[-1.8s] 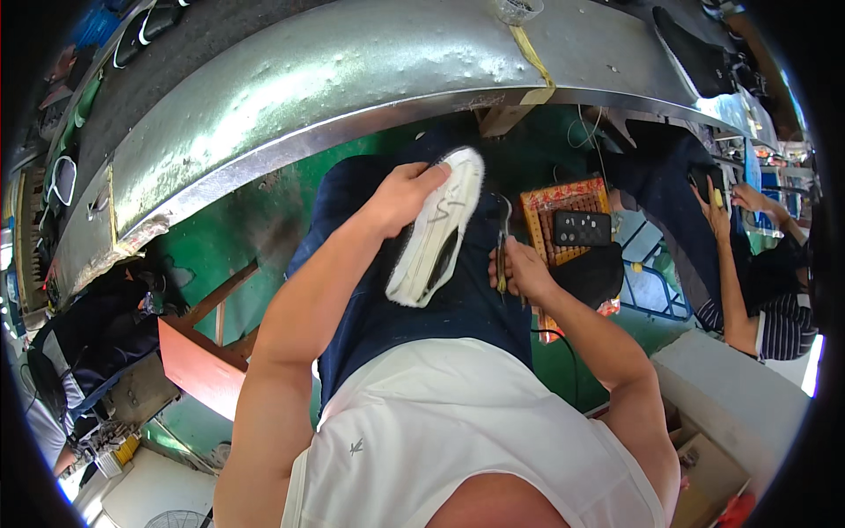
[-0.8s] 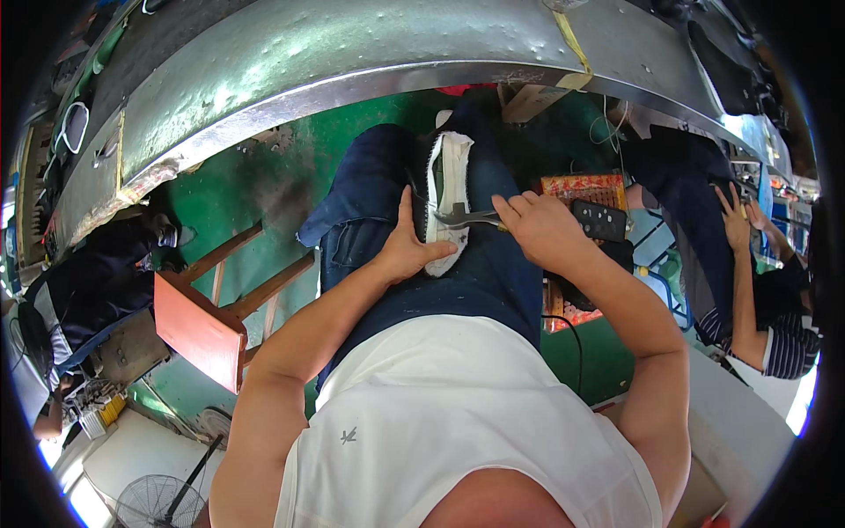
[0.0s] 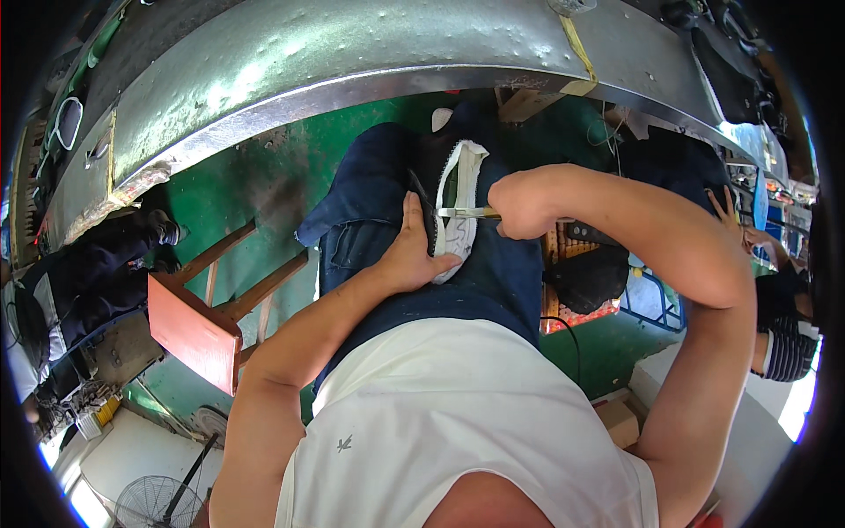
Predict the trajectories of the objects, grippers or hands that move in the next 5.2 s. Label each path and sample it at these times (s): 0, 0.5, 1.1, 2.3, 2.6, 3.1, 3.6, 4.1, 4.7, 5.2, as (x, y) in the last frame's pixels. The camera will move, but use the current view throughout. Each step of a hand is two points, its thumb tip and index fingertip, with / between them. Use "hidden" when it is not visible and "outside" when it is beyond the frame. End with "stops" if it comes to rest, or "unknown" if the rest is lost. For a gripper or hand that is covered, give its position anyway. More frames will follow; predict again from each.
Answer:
metal lasting pliers: (475, 213) (471, 220) (497, 185) (488, 182) (481, 190) (505, 195) (524, 157) (489, 175) (481, 195) (627, 43)
black ankle boot with white insole: (453, 209) (446, 195) (457, 186) (454, 195) (453, 196) (452, 192) (465, 172) (439, 203) (395, 233) outside
left hand: (450, 258)/(405, 194) (409, 194)/(406, 183) (446, 214)/(443, 177) (443, 218)/(464, 201) (446, 217)/(426, 161) (441, 215)/(422, 159) (437, 232)/(434, 149) (427, 267)/(415, 172) (408, 291)/(394, 209) outside
right hand: (509, 235)/(527, 228) (485, 232)/(491, 219) (503, 189)/(503, 172) (495, 201)/(506, 207) (490, 207)/(500, 217) (502, 215)/(506, 231) (501, 179)/(478, 181) (467, 201)/(455, 193) (465, 232)/(453, 215) (618, 56)/(632, 59)

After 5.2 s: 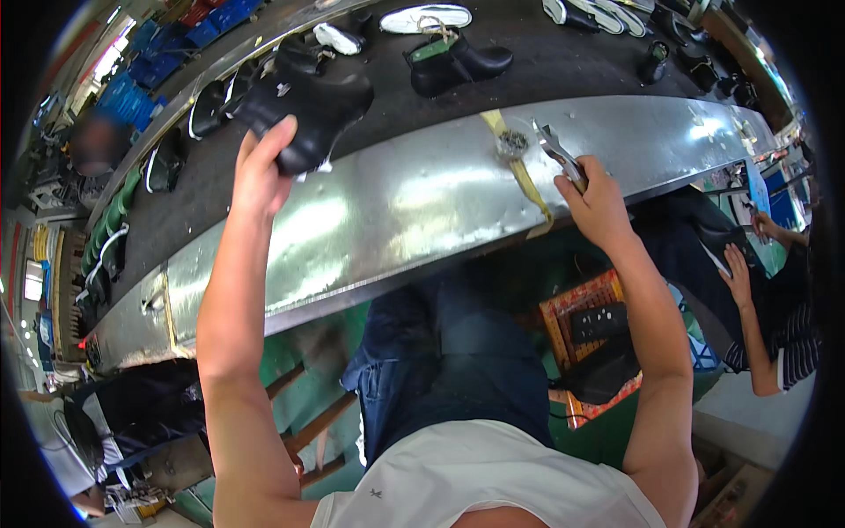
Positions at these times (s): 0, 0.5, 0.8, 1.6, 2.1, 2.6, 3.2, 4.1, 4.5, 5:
metal lasting pliers: (565, 158) (570, 121) (571, 131) (563, 120) (570, 155) (500, 346) (433, 383) (428, 368) (413, 346) (467, 375)
black ankle boot with white insole: (306, 116) (450, 140) stops
black ankle boot with white insole: (341, 36) (341, 36) (387, 9) (342, 8) (431, 364) (430, 347) (409, 370) (415, 372) (418, 368) (438, 354)
left hand: (286, 124)/(293, 105) (316, 55)/(321, 49) (399, 15)/outside (346, 9)/(353, 15) (422, 389)/(394, 351) (440, 317)/(418, 288) (386, 358)/(373, 326) (385, 358)/(378, 333) (391, 352)/(383, 324) (413, 383)/(416, 350)
right hand: (559, 179)/(575, 170) (574, 132)/(589, 123) (575, 143)/(588, 127) (571, 134)/(585, 126) (566, 178)/(582, 163) (497, 372)/(494, 368) (442, 402)/(433, 399) (443, 391)/(454, 380) (433, 374)/(434, 370) (489, 401)/(484, 378)

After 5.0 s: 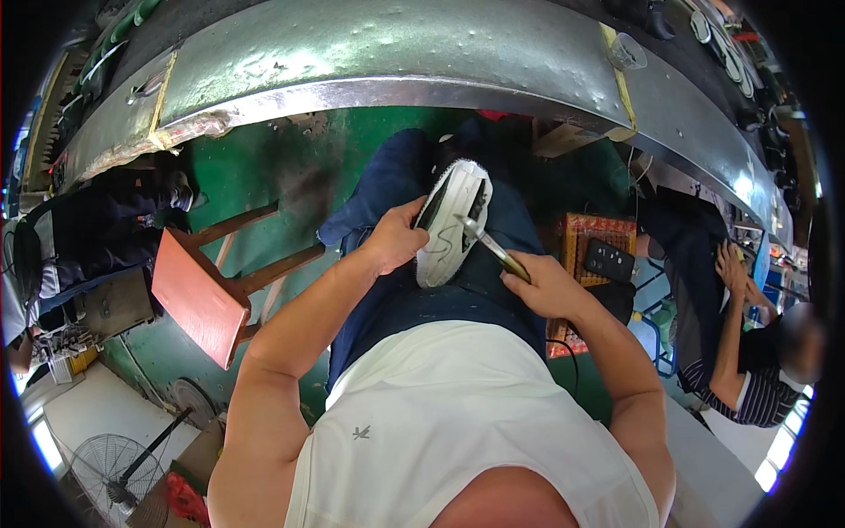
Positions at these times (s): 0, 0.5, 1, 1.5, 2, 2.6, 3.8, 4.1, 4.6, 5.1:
metal lasting pliers: (491, 246) (494, 241) (475, 225) (494, 203) (520, 211) (490, 227) (516, 246) (527, 234) (558, 212) (503, 179)
black ankle boot with white insole: (450, 222) (469, 220) (458, 214) (471, 210) (472, 209) (472, 215) (478, 228) (479, 218) (404, 99) (353, 49)
left hand: (424, 236)/(438, 203) (452, 254)/(433, 204) (414, 191)/(444, 197) (442, 192)/(441, 184) (465, 220)/(474, 186) (455, 229)/(433, 199) (450, 200)/(458, 201) (482, 201)/(463, 192) (317, 4)/(371, 7) (337, 31)/(346, 32)
right hand: (507, 282)/(505, 257) (514, 268)/(516, 248) (491, 247)/(499, 241) (515, 228)/(520, 210) (522, 233)/(529, 237) (498, 240)/(508, 244) (536, 276)/(527, 249) (546, 274)/(535, 260) (561, 252)/(547, 230) (510, 224)/(498, 206)

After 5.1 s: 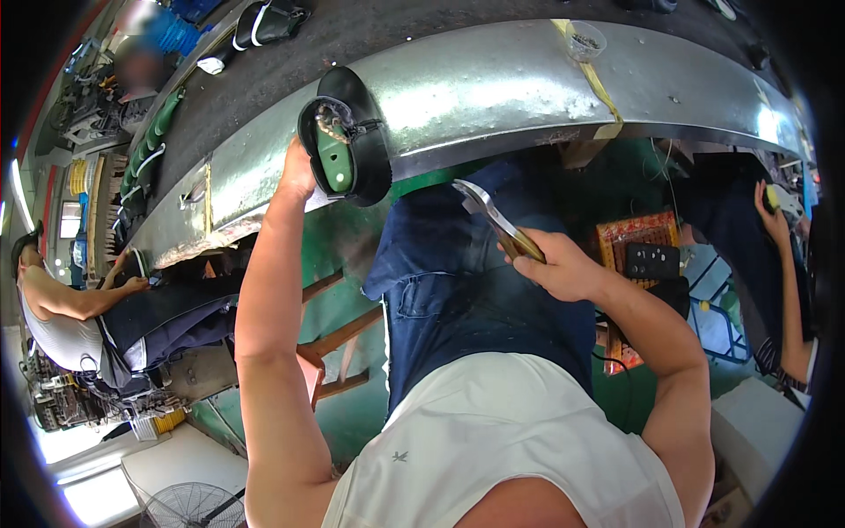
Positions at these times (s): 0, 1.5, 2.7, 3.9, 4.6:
metal lasting pliers: (502, 222) (487, 157) (514, 242) (543, 278) (540, 277)
black ankle boot with white insole: (346, 139) (383, 137) (438, 250) (513, 271) (503, 265)
left hand: (325, 129)/(336, 124) (406, 68)/(341, 57) (368, 178)/(417, 146) (498, 287)/(492, 288) (502, 286)/(485, 240)
right hand: (517, 263)/(505, 248) (505, 195)/(518, 202) (523, 271)/(497, 269) (558, 313)/(566, 313) (557, 280)/(550, 269)

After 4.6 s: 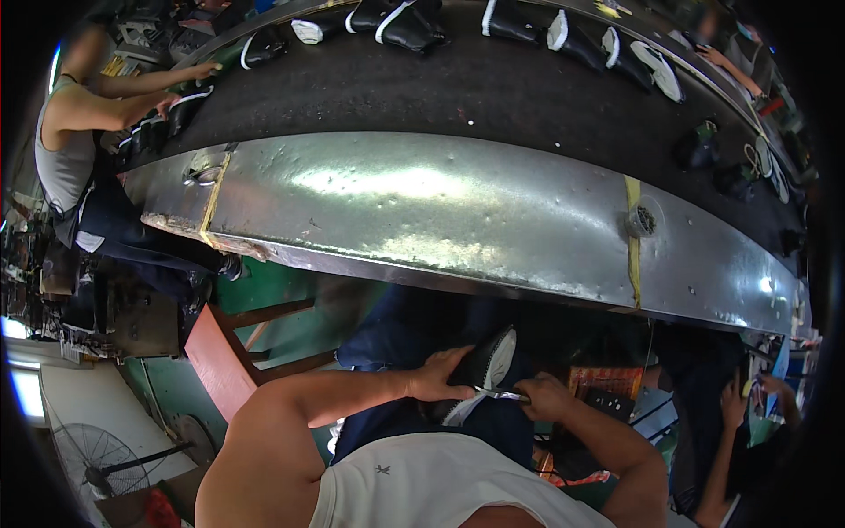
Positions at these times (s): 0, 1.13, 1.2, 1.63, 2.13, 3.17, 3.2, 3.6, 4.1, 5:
metal lasting pliers: (506, 395) (533, 379) (532, 366) (511, 345) (525, 396) (493, 425) (494, 423) (516, 414) (532, 398) (528, 367)
black ankle boot with white insole: (478, 376) (485, 365) (485, 365) (486, 367) (480, 366) (479, 369) (483, 368) (490, 369) (481, 369) (314, 78)
left hand: (471, 396)/(470, 345) (484, 374)/(498, 345) (485, 374)/(500, 347) (485, 377)/(473, 331) (486, 375)/(474, 328) (478, 388)/(472, 338) (477, 392)/(470, 339) (475, 404)/(464, 347) (502, 368)/(482, 328) (380, 78)/(357, 68)
right hand: (520, 403)/(517, 390) (528, 389)/(524, 398) (529, 377)/(525, 388) (513, 366)/(521, 382) (520, 423)/(526, 424) (500, 438)/(512, 429) (502, 437)/(514, 428) (516, 438)/(525, 436) (528, 416)/(522, 424) (527, 381)/(525, 395)

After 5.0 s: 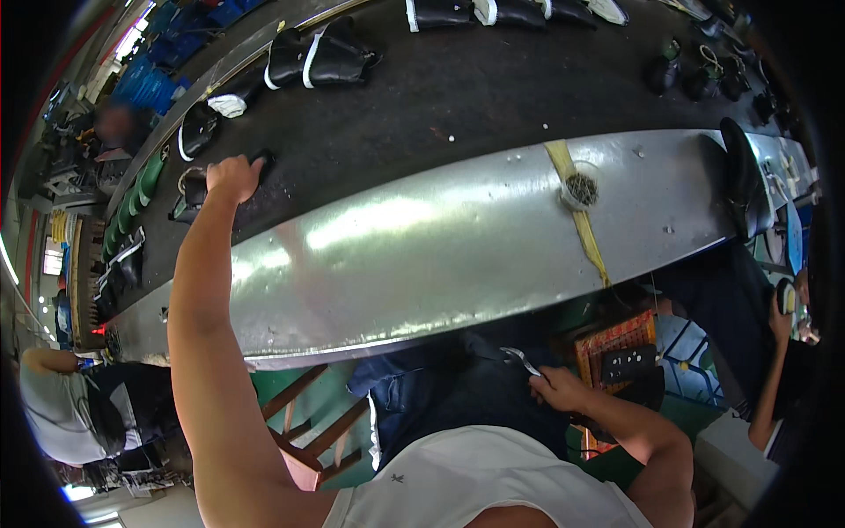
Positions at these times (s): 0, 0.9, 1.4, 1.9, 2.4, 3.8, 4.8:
metal lasting pliers: (528, 366) (527, 381) (486, 397) (433, 384) (415, 385) (529, 400) (502, 399)
black ankle boot with white insole: (338, 59) (315, 127) (352, 300) (340, 290) (329, 289) (354, 329) (464, 417)
left hand: (268, 161)/(246, 159) (265, 112)/(284, 118) (298, 303)/(301, 320) (344, 214)/(306, 207) (319, 210)/(317, 215) (372, 259)/(322, 224) (452, 402)/(427, 369)
right hand: (531, 382)/(536, 392) (529, 399)/(535, 407) (499, 427)/(501, 422) (437, 405)/(419, 403) (418, 406)/(404, 406) (517, 423)/(511, 414) (495, 435)/(503, 400)

